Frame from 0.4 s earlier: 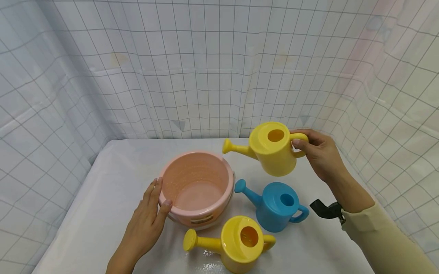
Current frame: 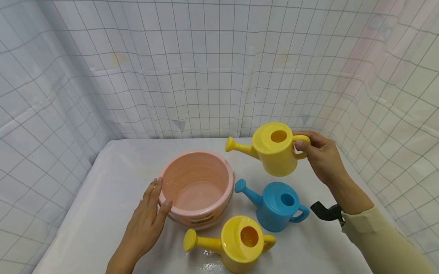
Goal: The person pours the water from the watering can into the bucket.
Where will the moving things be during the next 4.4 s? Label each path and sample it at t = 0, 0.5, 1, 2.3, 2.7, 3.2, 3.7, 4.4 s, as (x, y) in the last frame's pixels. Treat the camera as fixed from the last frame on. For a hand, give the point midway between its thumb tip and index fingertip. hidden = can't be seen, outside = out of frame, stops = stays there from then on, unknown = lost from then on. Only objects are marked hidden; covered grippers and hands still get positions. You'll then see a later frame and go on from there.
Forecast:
yellow watering can: (275, 149) (276, 151) (278, 155) (277, 163) (275, 166) (274, 168) stops
right hand: (287, 139) (288, 143) (288, 147) (285, 157) (283, 161) (282, 164) (282, 165) (280, 168)

